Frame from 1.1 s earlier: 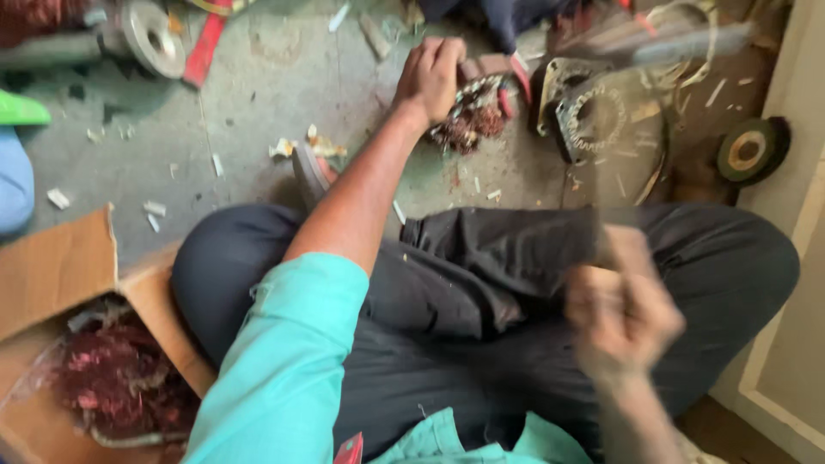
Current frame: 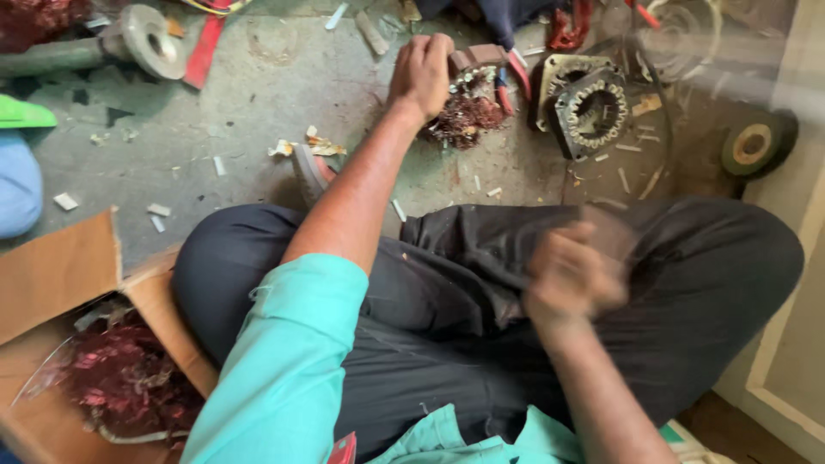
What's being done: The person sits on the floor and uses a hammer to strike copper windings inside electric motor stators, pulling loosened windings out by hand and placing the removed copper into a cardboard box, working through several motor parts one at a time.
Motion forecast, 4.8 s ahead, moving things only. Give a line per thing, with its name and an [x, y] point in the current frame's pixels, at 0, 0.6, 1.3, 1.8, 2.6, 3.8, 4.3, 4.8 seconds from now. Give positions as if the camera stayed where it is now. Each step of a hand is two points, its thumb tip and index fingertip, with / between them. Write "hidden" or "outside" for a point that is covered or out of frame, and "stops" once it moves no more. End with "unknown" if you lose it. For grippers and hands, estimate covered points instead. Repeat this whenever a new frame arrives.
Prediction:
wooden-handled hammer: [664, 174] [518, 160] [760, 230] [671, 178] [777, 219] [512, 168] [527, 161] [562, 155]
motor stator with copper windings: [468, 93] [462, 94] [466, 95] [463, 94] [460, 97] [449, 96] stops
left hand: [438, 36]/[443, 50] [441, 37]/[445, 49] [440, 39]/[445, 65] [438, 38]/[441, 52] [437, 43]/[442, 63] [426, 36]/[431, 51] [422, 34]/[427, 53] [426, 45]/[432, 58]
right hand: [561, 250]/[547, 226] [535, 233]/[532, 201] [612, 244]/[599, 226] [561, 237]/[569, 198] [688, 268]/[651, 270] [507, 236]/[500, 230] [534, 231]/[525, 233] [557, 240]/[551, 239]

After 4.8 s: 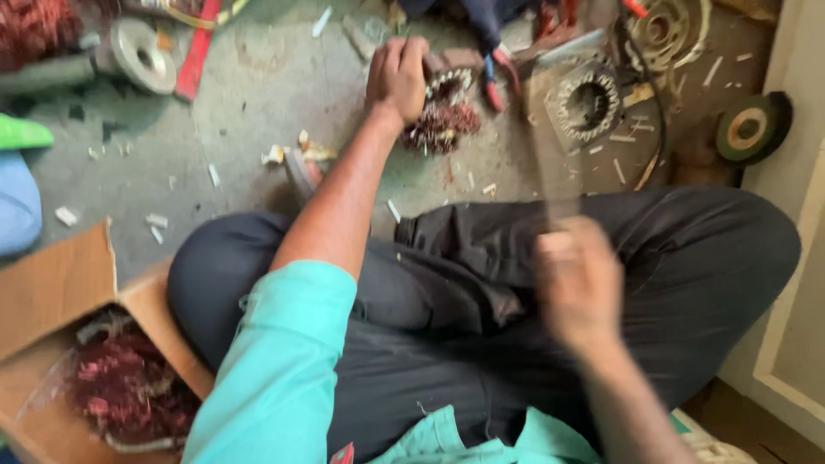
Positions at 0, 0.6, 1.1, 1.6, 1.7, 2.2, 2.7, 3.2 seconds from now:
wooden-handled hammer: [552, 152] [718, 261] [727, 285] [713, 303] [545, 155] [714, 153] outside outside
motor stator with copper windings: [443, 98] [446, 95] [454, 95] [455, 96] [456, 95] [434, 84] [419, 80] [421, 77]
left hand: [415, 45]/[423, 58] [418, 31]/[425, 58] [430, 32]/[432, 59] [432, 24]/[435, 51] [432, 27]/[436, 53] [406, 49]/[404, 46] [395, 90]/[380, 59] [399, 66]/[389, 55]
right hand: [550, 238]/[544, 237] [613, 261]/[600, 257] [597, 276]/[585, 252] [608, 265]/[579, 269] [524, 237]/[524, 249] [701, 147]/[677, 173] [605, 55]/[613, 107] [564, 91]/[575, 127]

